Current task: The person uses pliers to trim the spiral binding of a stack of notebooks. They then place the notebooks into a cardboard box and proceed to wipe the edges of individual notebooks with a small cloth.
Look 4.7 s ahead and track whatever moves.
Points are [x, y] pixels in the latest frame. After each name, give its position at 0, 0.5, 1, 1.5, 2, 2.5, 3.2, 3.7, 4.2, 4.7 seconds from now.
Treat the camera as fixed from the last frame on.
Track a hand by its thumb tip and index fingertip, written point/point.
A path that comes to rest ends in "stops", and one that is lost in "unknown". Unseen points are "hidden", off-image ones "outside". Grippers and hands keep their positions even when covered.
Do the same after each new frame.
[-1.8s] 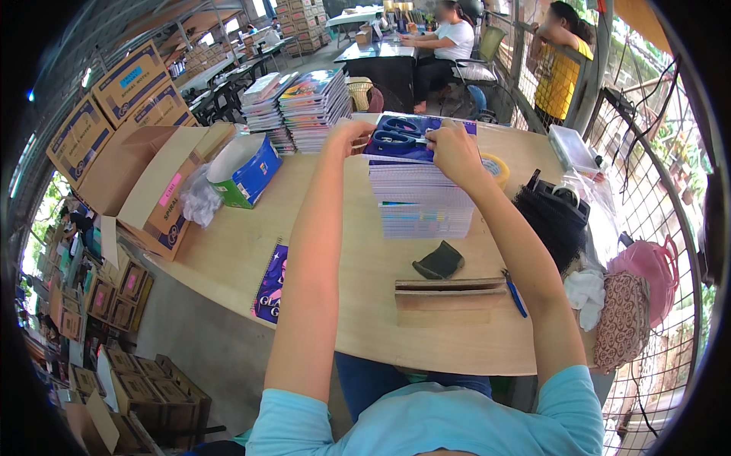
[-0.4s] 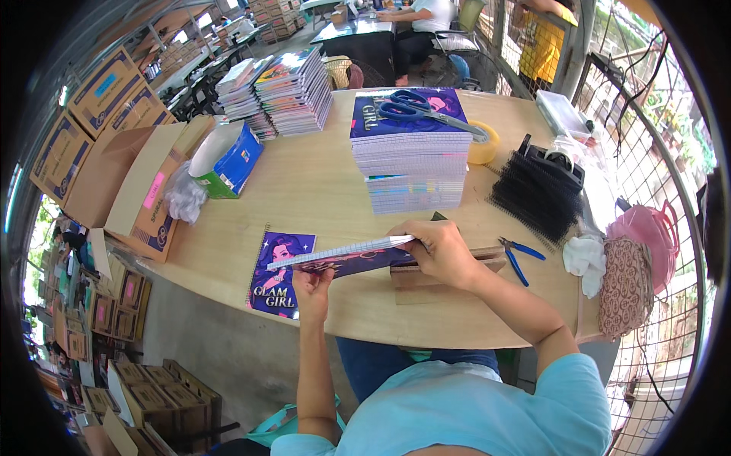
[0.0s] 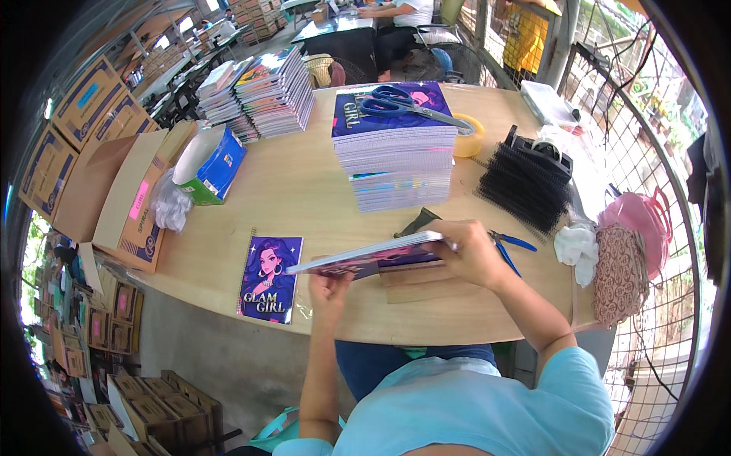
purple Glam Girl notebook: [365, 255] [402, 257] [415, 252] [412, 255] [410, 257] [415, 259] [414, 255] [417, 257] [431, 255] [431, 254]
black spiral binding coil: hidden hidden [514, 221] [505, 244] [498, 250] [504, 270] [505, 263] [501, 259] [501, 256] [495, 249]
small dark green pad: [419, 223] [419, 223] [419, 223] [419, 223] [419, 223] [407, 230] [470, 234] [484, 230] [467, 228] [519, 212]
left hand: [350, 275]/[336, 258] [374, 275]/[349, 241] [464, 266]/[461, 240] [467, 253]/[466, 244] [463, 255]/[465, 241] [487, 273]/[482, 255] [448, 260]/[445, 245] [416, 255]/[395, 242] [429, 257]/[401, 245] [430, 256]/[402, 245]
right hand: [434, 247]/[420, 233] [482, 242]/[460, 227] [489, 207]/[483, 200] [484, 255]/[479, 244] [475, 265]/[475, 248] [414, 242]/[422, 217] [477, 243]/[465, 232] [480, 231]/[460, 230] [479, 232]/[463, 230] [551, 202]/[497, 218]

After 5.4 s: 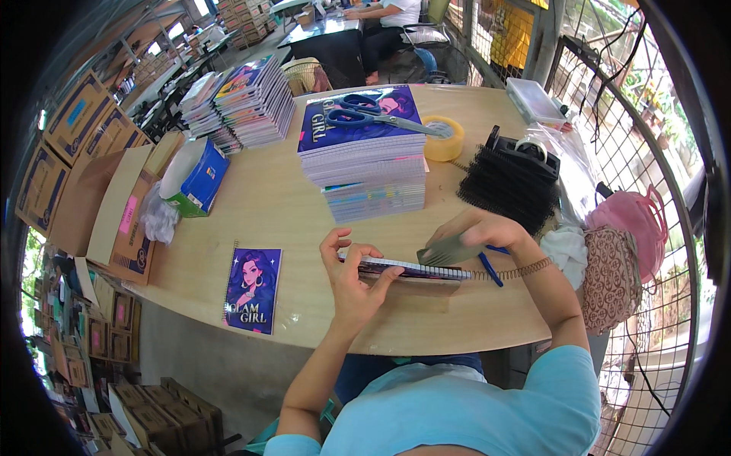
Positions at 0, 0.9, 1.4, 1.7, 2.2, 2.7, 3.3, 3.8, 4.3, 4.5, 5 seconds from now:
purple Glam Girl notebook: [404, 269] [411, 269] [411, 265] [412, 269] [410, 267] [408, 266] [411, 266] [245, 284] [253, 286] stops
purple Glam Girl notebook: [360, 117] [360, 117] [360, 117] [360, 117] [360, 117] [360, 117] [360, 117] [360, 117] [360, 117] [357, 116] [247, 109]
black spiral binding coil: [471, 275] [441, 265] [426, 259] [422, 264] [415, 261] [415, 260] [418, 258] [268, 296] [279, 292] stops
small dark green pad: [449, 250] [408, 247] [390, 238] [393, 237] [376, 240] stops
blue-handled pliers: [490, 261] [490, 261] [490, 261] [490, 261] [490, 261] [396, 230] [387, 233] [466, 240] stops
left hand: [398, 268]/[376, 258] [374, 261]/[363, 249] [353, 260]/[345, 250] [355, 269]/[340, 249] [364, 265]/[351, 251] [363, 260]/[344, 235] [366, 258]/[348, 240] [260, 239]/[257, 241] [286, 204]/[279, 194] [314, 121]/[308, 124] [204, 132]/[190, 130]
right hand: [463, 242]/[436, 242] [419, 241]/[413, 239] [399, 232]/[394, 232] [385, 234]/[386, 236] [429, 229]/[431, 209] [418, 234]/[396, 207] [389, 247]/[386, 230] [466, 234]/[465, 207] [447, 176]/[440, 145] [383, 118]/[382, 98] [368, 122]/[378, 75]

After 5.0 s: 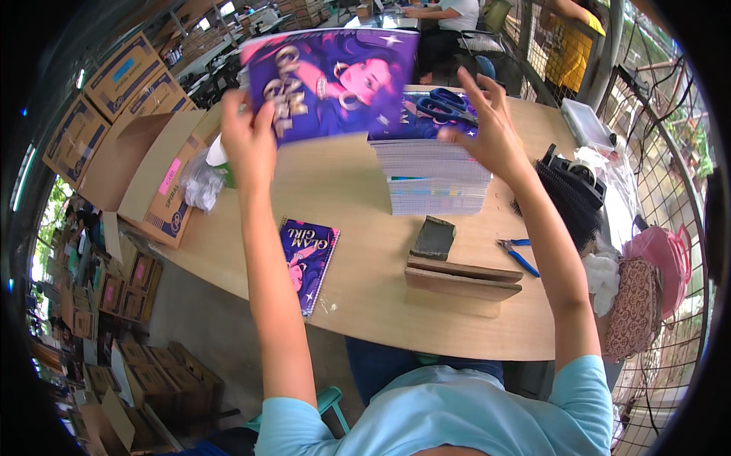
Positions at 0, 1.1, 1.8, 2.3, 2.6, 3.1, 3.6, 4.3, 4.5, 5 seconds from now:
purple Glam Girl notebook: [329, 85] [377, 254] [449, 269] [458, 267] stops
black spiral binding coil: hidden hidden hidden [557, 225] [551, 258] [552, 261] [549, 269] [540, 292] [540, 292] [534, 279]
small dark green pad: [434, 238] [434, 238] [434, 238] [434, 238] [434, 238] [434, 238] [434, 238] [432, 233] [466, 239] [513, 255]
left hand: [278, 101]/[263, 96] [365, 261]/[341, 232] [410, 281]/[390, 250] [510, 276]/[514, 260] [509, 269]/[510, 261] [508, 269]/[509, 262] [504, 272]/[508, 265] [521, 292]/[520, 276] [517, 290]/[515, 276] [489, 279]/[489, 267]
right hand: [447, 119]/[462, 76] [425, 275]/[423, 249] [521, 241]/[502, 235] [540, 224]/[538, 210] [530, 265]/[526, 253] [523, 267]/[522, 259] [518, 277]/[520, 263] [429, 254]/[421, 231] [473, 257]/[455, 242] [516, 258]/[516, 253]

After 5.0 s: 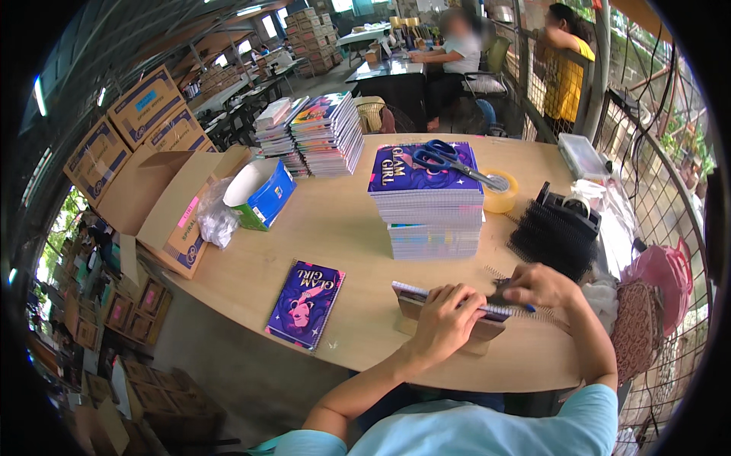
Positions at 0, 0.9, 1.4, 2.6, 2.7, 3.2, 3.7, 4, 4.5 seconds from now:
purple Glam Girl notebook: [450, 303] [464, 310] [464, 304] [461, 305] [461, 305] [462, 305] [467, 308] [468, 310] [473, 306]
black spiral binding coil: [520, 312] [503, 311] [486, 303] [473, 301] stops
small dark green pad: [505, 293] [501, 291] [462, 281] [427, 274] stops
blue-handled pliers: [521, 300] [521, 300] [521, 300] [508, 285] [511, 284] [518, 254] [429, 251] [424, 258] [510, 276]
left hand: [480, 315]/[479, 304] [460, 304]/[438, 292] [442, 296]/[420, 278] [422, 302]/[416, 278] [421, 298]/[416, 280] [424, 296]/[418, 287] [425, 291]/[420, 286] [427, 291]/[419, 286] [458, 303]/[466, 282]
right hand: [508, 295]/[510, 290] [493, 285]/[493, 282] [466, 281]/[470, 282] [512, 287]/[517, 276] [520, 276]/[521, 269] [511, 264]/[519, 247] [438, 283]/[429, 276] [432, 284]/[429, 277] [510, 282]/[516, 271]

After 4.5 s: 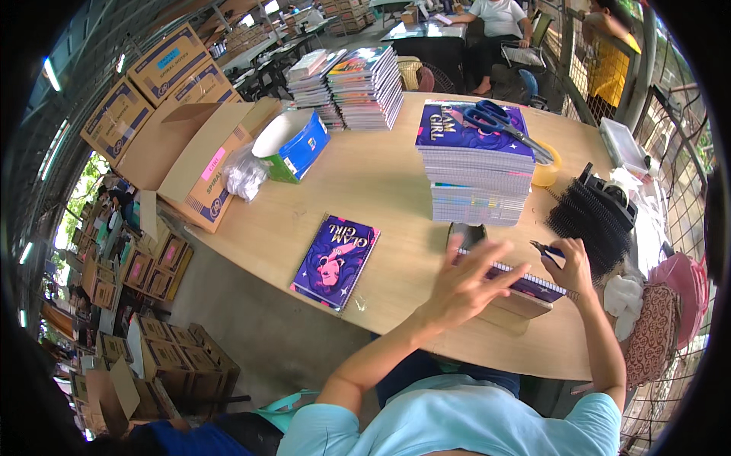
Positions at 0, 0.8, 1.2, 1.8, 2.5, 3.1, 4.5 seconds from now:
purple Glam Girl notebook: [514, 279] [343, 260] [335, 263] [332, 265] stops
purple Glam Girl notebook: [473, 128] [473, 128] [473, 128] [473, 128] [473, 128] [462, 124] [412, 236]
black spiral binding coil: [522, 276] [315, 236] [312, 241] [307, 250] [309, 244] stops
blue-handled pliers: [548, 253] [553, 271] stops
left hand: [499, 273]/[511, 252] [309, 242]/[308, 238] [307, 246]/[305, 243] [293, 283]/[286, 281] [290, 269]/[269, 258] [426, 121]/[418, 122] [392, 240]/[383, 218]
right hand: [546, 260]/[554, 249] [383, 280]/[379, 267] [378, 232]/[378, 211] [360, 232]/[360, 218] [426, 307]/[420, 272] [514, 140]/[503, 127] [477, 238]/[471, 223]

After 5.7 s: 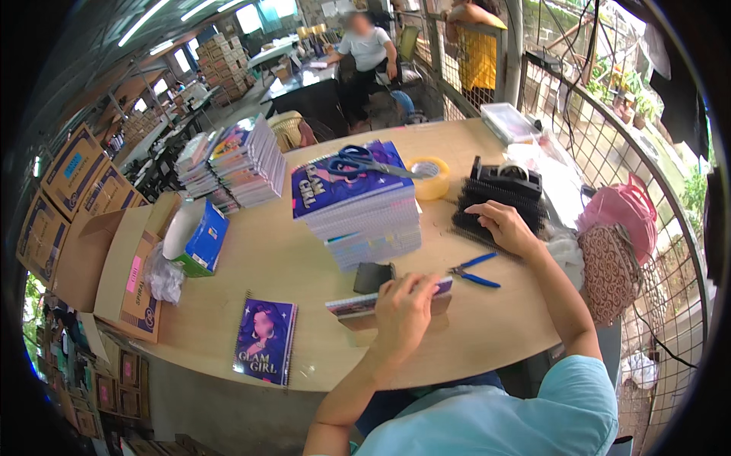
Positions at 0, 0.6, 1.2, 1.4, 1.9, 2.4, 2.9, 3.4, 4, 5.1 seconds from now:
purple Glam Girl notebook: [386, 299] [390, 300] [388, 300] [388, 302] [390, 299] [391, 302] [395, 298] [397, 300] [413, 290] [413, 292]
black spiral binding coil: [485, 239] [470, 272] [468, 276] [463, 283] [481, 296] [481, 296] [481, 296] [473, 290] [480, 281] [477, 283]
small dark green pad: [373, 277] [373, 277] [373, 277] [373, 277] [370, 278] [371, 280] [410, 260] [446, 274] [441, 261] [451, 270]
left hand: [436, 289]/[436, 278] [438, 289]/[434, 284] [438, 287]/[434, 282] [439, 292]/[433, 285] [463, 300]/[455, 289] [458, 306]/[449, 294] [456, 297]/[453, 281] [421, 301]/[412, 291] [415, 295]/[383, 288] [412, 288]/[385, 284]
right hand: [481, 223]/[471, 212] [462, 277]/[453, 269] [453, 289]/[451, 277] [452, 299]/[448, 283] [388, 286]/[365, 272] [390, 285]/[367, 297] [429, 280]/[409, 280] [454, 286]/[453, 276] [449, 264]/[444, 260] [458, 258]/[448, 268]

